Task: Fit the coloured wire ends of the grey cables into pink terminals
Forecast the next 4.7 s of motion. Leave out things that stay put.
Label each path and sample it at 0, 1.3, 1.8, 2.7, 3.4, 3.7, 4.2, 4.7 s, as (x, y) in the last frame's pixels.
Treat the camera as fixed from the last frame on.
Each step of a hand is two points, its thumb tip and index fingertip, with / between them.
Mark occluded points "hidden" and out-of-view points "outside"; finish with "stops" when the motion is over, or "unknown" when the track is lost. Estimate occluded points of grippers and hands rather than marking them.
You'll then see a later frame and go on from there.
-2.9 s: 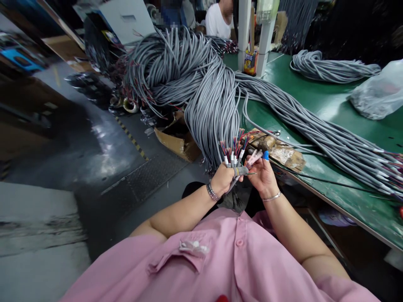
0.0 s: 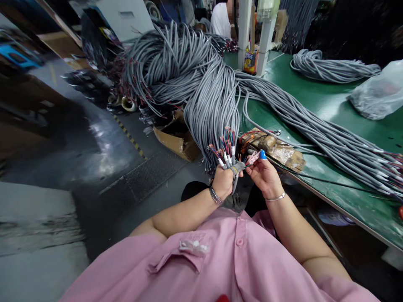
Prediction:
bunch of grey cables with coloured wire ends: (227, 160) (228, 170) (229, 170) (226, 166) (227, 161) (227, 161) (228, 163) (226, 167)
left hand: (244, 163)/(240, 169) (243, 171)/(241, 177) (244, 173)/(242, 178) (241, 172)/(238, 177) (243, 164)/(242, 169) (244, 165)/(242, 171) (244, 166)/(242, 172) (240, 169)/(239, 176)
right hand: (261, 153)/(255, 156) (246, 171)/(249, 174) (246, 172)/(248, 172) (252, 166)/(254, 170) (261, 152)/(254, 158) (261, 154)/(253, 158) (265, 152)/(254, 157) (254, 166)/(249, 169)

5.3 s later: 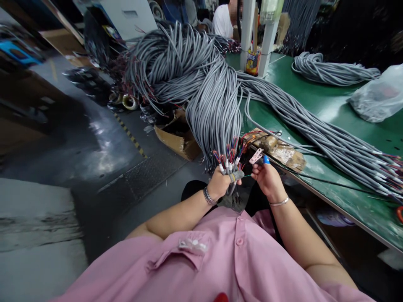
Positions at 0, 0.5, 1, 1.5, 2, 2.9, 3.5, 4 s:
bunch of grey cables with coloured wire ends: (228, 167) (233, 162) (230, 166) (231, 169) (226, 167) (234, 162) (228, 159) (229, 159)
left hand: (243, 173)/(239, 179) (250, 169)/(245, 174) (246, 170)/(242, 177) (246, 177)/(243, 181) (242, 170)/(239, 176) (250, 169)/(246, 174) (244, 162)/(242, 167) (246, 163)/(243, 167)
right hand: (264, 157)/(256, 163) (265, 152)/(255, 156) (263, 164)/(253, 167) (247, 173)/(248, 173) (246, 172)/(247, 174) (262, 153)/(257, 158) (266, 153)/(256, 157) (262, 152)/(257, 155)

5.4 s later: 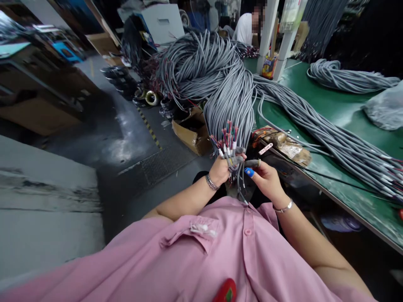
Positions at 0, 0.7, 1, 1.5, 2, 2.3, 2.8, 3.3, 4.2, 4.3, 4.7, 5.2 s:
bunch of grey cables with coloured wire ends: (228, 153) (217, 142) (213, 139) (193, 128) (233, 150) (239, 153) (245, 159) (237, 156) (238, 152) (240, 151) (245, 151) (249, 152)
left hand: (242, 160)/(243, 152) (229, 142)/(233, 141) (225, 141)/(228, 141) (203, 131)/(206, 132) (247, 158)/(251, 153) (252, 161)/(254, 157) (256, 169)/(251, 170) (251, 162)/(248, 165) (252, 159)/(248, 162) (253, 159)/(250, 162) (258, 159)/(254, 162) (261, 160)/(255, 165)
right hand: (247, 173)/(246, 167) (241, 171)/(239, 160) (240, 171)/(235, 160) (251, 178)/(244, 174) (246, 173)/(242, 172) (244, 175)/(242, 175) (258, 165)/(257, 164) (256, 161)/(255, 162) (275, 156)/(263, 160) (275, 151)/(263, 156) (275, 146)/(264, 152) (276, 144)/(266, 150)

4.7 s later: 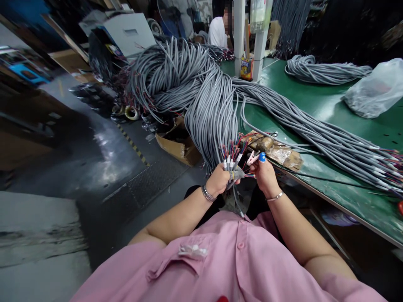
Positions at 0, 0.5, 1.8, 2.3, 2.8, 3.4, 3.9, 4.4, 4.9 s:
bunch of grey cables with coloured wire ends: (230, 164) (235, 165) (225, 168) (228, 167) (227, 167) (228, 172) (228, 168) (228, 169) (225, 174)
right hand: (262, 155)/(252, 161) (263, 152)/(253, 159) (260, 153)/(252, 158) (257, 153)/(247, 157) (258, 153)/(253, 157) (264, 154)/(251, 161) (261, 152)/(254, 159) (260, 152)/(254, 157) (256, 164)/(246, 169)

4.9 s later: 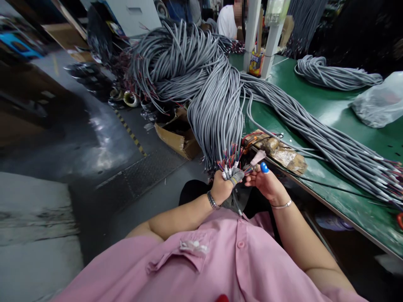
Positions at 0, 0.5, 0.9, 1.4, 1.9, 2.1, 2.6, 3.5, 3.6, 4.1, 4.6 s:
left hand: (243, 173)/(243, 177) (249, 182)/(246, 183) (245, 174)/(242, 180) (242, 171)/(240, 177) (245, 174)/(241, 181) (243, 172)/(240, 179) (245, 173)/(241, 180) (246, 177)/(240, 183) (246, 177)/(241, 183) (248, 180)/(241, 183) (246, 175)/(240, 182)
right hand: (261, 164)/(250, 169) (248, 174)/(248, 175) (248, 173)/(249, 174) (247, 176)/(249, 178) (246, 173)/(247, 174) (248, 175)/(248, 176) (259, 168)/(252, 171) (249, 172)/(249, 176) (247, 174)/(249, 177) (247, 174)/(249, 177) (250, 175)/(250, 178)

